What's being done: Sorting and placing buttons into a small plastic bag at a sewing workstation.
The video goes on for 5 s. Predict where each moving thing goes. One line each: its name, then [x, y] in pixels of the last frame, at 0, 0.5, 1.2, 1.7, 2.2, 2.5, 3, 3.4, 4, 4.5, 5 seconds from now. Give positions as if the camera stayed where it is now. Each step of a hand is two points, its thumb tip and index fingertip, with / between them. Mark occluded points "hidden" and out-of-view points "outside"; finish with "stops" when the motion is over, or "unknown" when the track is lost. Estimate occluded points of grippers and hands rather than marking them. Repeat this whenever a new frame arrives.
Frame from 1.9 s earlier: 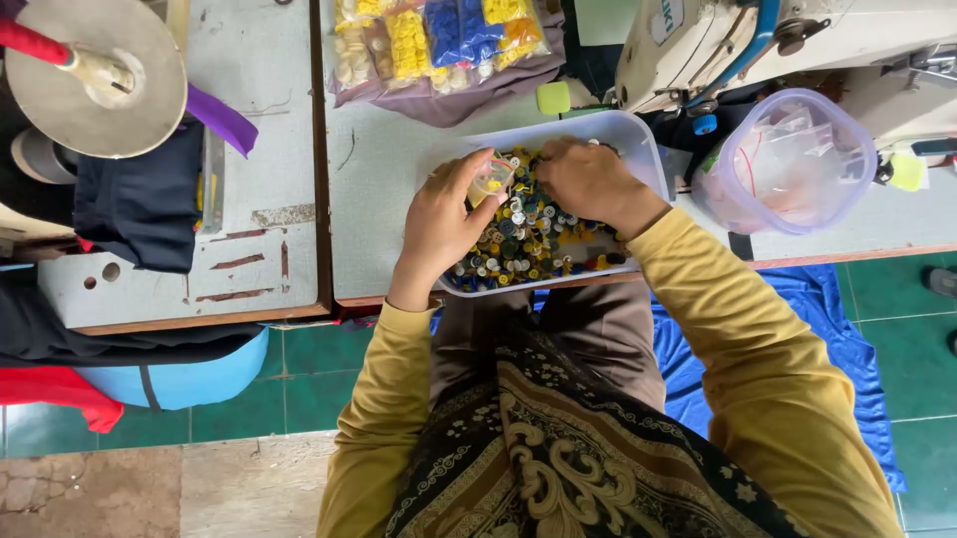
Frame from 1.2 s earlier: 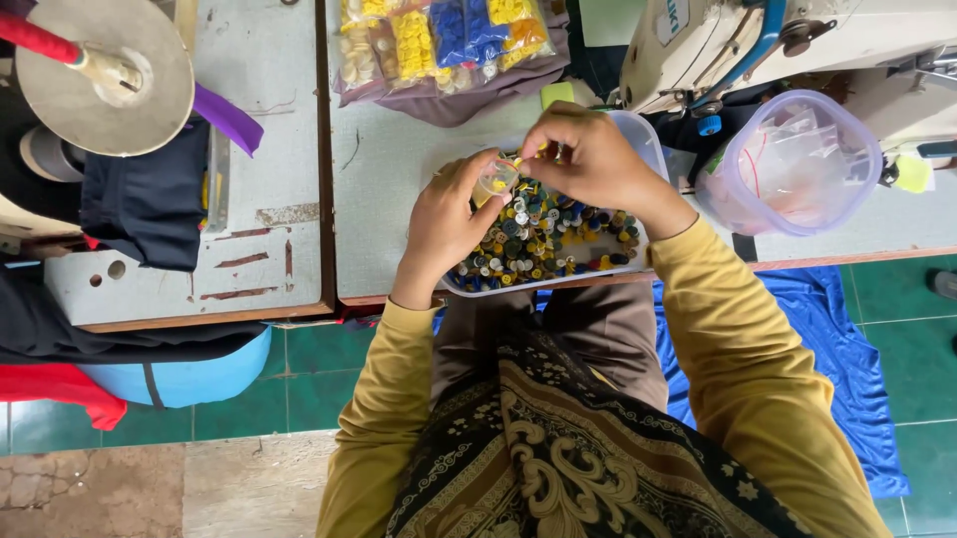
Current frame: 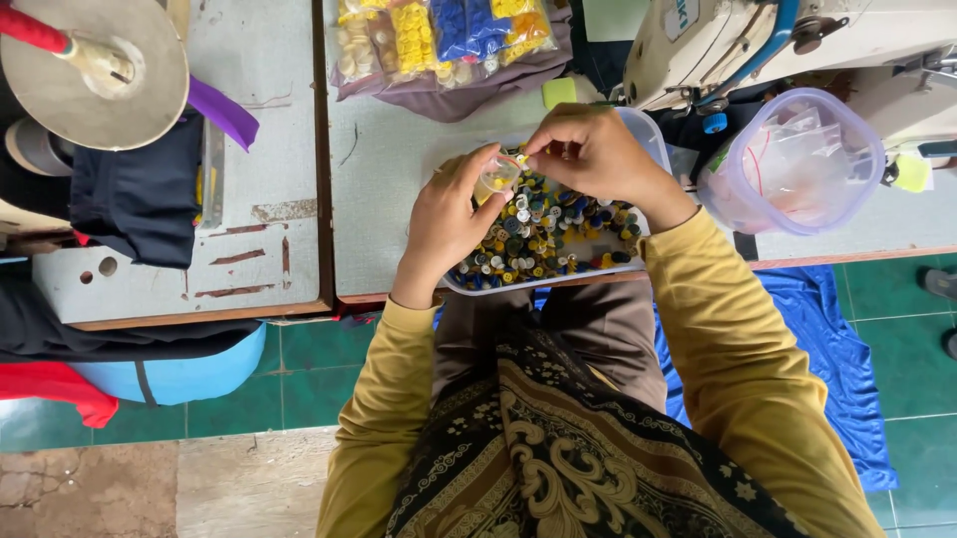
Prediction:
right hand: [528, 159]/[524, 154] [527, 147]/[505, 148] [575, 189]/[563, 189] [608, 203]/[610, 203] [570, 182]/[563, 188] [576, 198]/[565, 204] [560, 195]/[551, 196] [559, 198]/[553, 197] [562, 205]/[558, 205] [571, 200]/[569, 206] [564, 201]/[564, 210]

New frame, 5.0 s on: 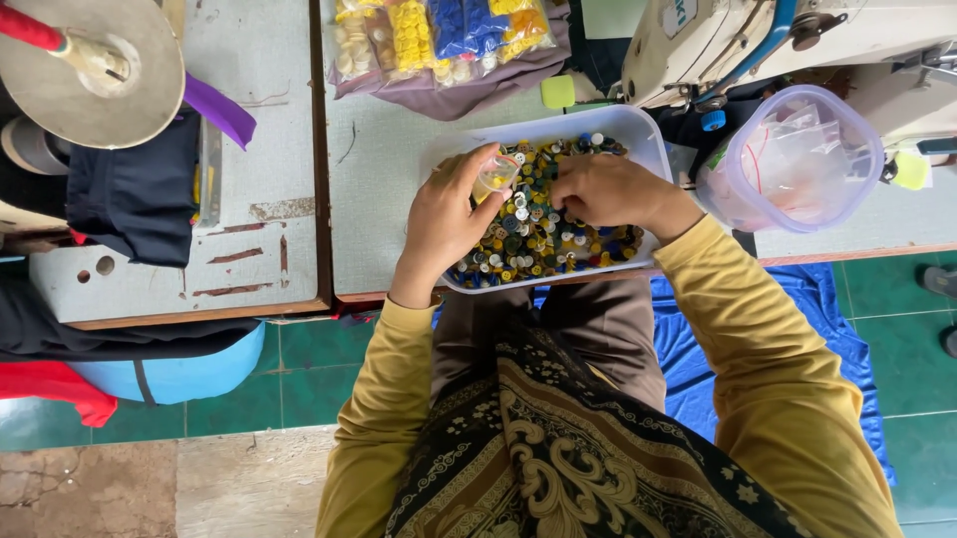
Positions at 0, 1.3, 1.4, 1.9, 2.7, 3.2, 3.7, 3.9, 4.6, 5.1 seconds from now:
right hand: [563, 199]/[564, 208] [548, 209]/[547, 204] [551, 210]/[554, 203] [526, 171]/[528, 169] [554, 182]/[546, 187] [571, 197]/[567, 204] [581, 197]/[575, 203] [586, 198]/[573, 204] [585, 204]/[582, 209] [586, 198]/[589, 194]

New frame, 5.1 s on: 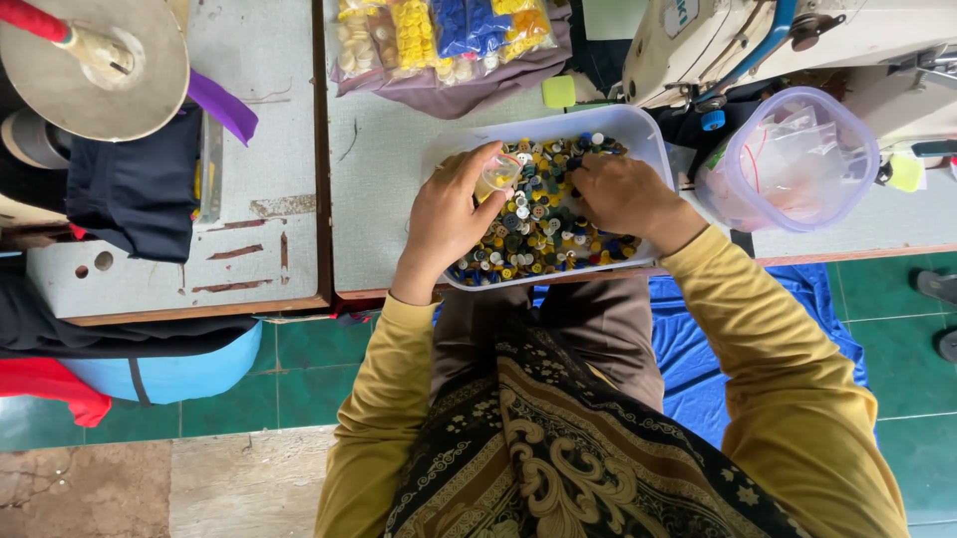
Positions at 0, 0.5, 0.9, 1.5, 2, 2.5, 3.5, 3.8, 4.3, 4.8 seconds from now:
right hand: [586, 197]/[588, 194] [586, 204]/[582, 217] [587, 207]/[581, 221] [562, 191]/[564, 196] [530, 151]/[508, 155] [573, 177]/[557, 192] [585, 194]/[575, 201] [555, 189]/[546, 191] [552, 173]/[541, 179] [563, 206]/[567, 202]

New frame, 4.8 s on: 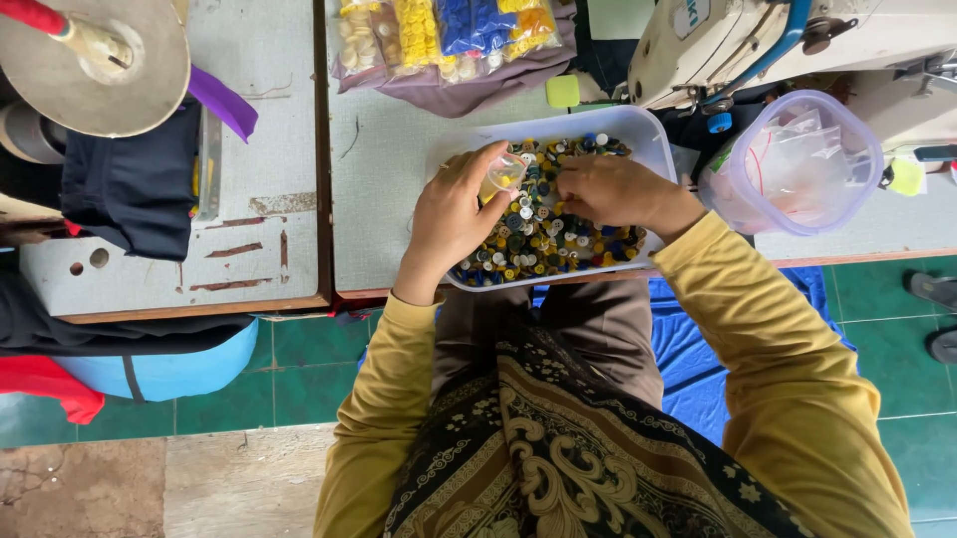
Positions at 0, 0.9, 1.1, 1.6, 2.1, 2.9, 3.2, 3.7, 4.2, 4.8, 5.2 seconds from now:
yellow button: hidden hidden hidden [563, 194] [510, 179] hidden hidden hidden hidden hidden hidden
left hand: [505, 193]/[504, 142] [506, 191]/[505, 141] [506, 192]/[505, 142] [504, 193]/[505, 143] [509, 196]/[508, 148] [508, 196]/[507, 145] [507, 196]/[508, 145] [510, 196]/[509, 146] [509, 194]/[508, 144] [503, 185]/[501, 130] [499, 177]/[495, 123]
right hand: [565, 206]/[569, 202] [571, 198]/[576, 197] [567, 200]/[562, 198] [567, 198]/[555, 191] [528, 169]/[509, 162] [577, 165]/[575, 165] [570, 171]/[564, 171] [553, 144]/[538, 147] [573, 183]/[563, 183] [569, 183]/[570, 178] [543, 146]/[536, 147]

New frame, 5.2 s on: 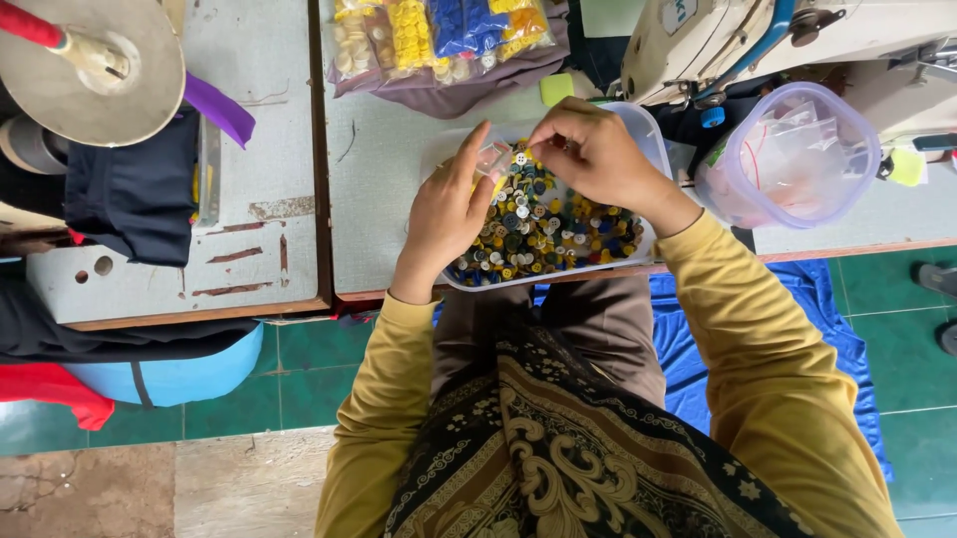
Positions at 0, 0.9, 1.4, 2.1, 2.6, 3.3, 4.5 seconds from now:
right hand: [535, 146]/[529, 147] [514, 148]/[497, 144] [550, 175]/[527, 178] [565, 176]/[555, 178] [564, 169]/[550, 168] [550, 174]/[549, 178] [558, 186]/[536, 189]

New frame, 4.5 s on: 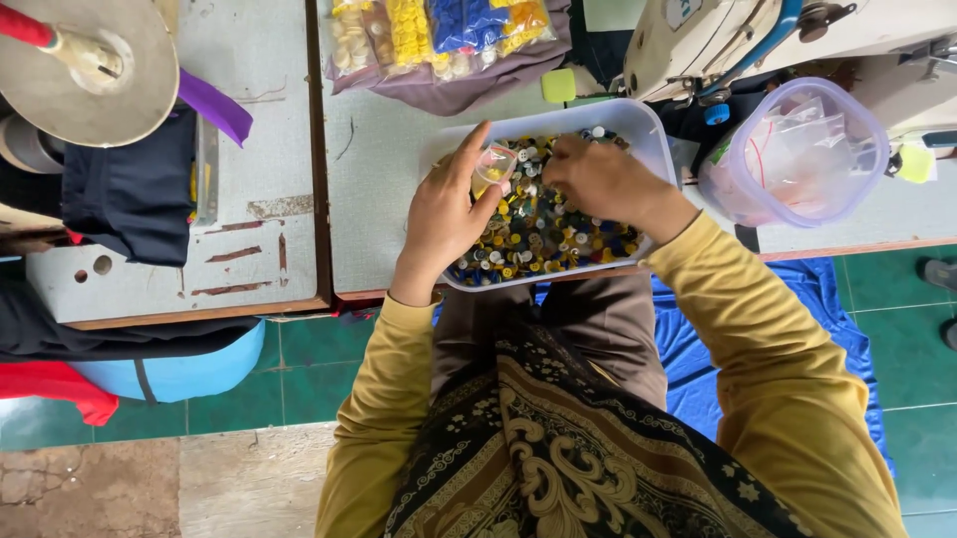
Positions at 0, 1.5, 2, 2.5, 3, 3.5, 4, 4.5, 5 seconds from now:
right hand: [560, 184]/[538, 187] [567, 182]/[563, 186] [561, 180]/[568, 177] [531, 153]/[525, 157] [565, 166]/[556, 173] [559, 186]/[557, 189] [563, 178]/[564, 182] [560, 182]/[568, 179] [542, 173]/[549, 172]

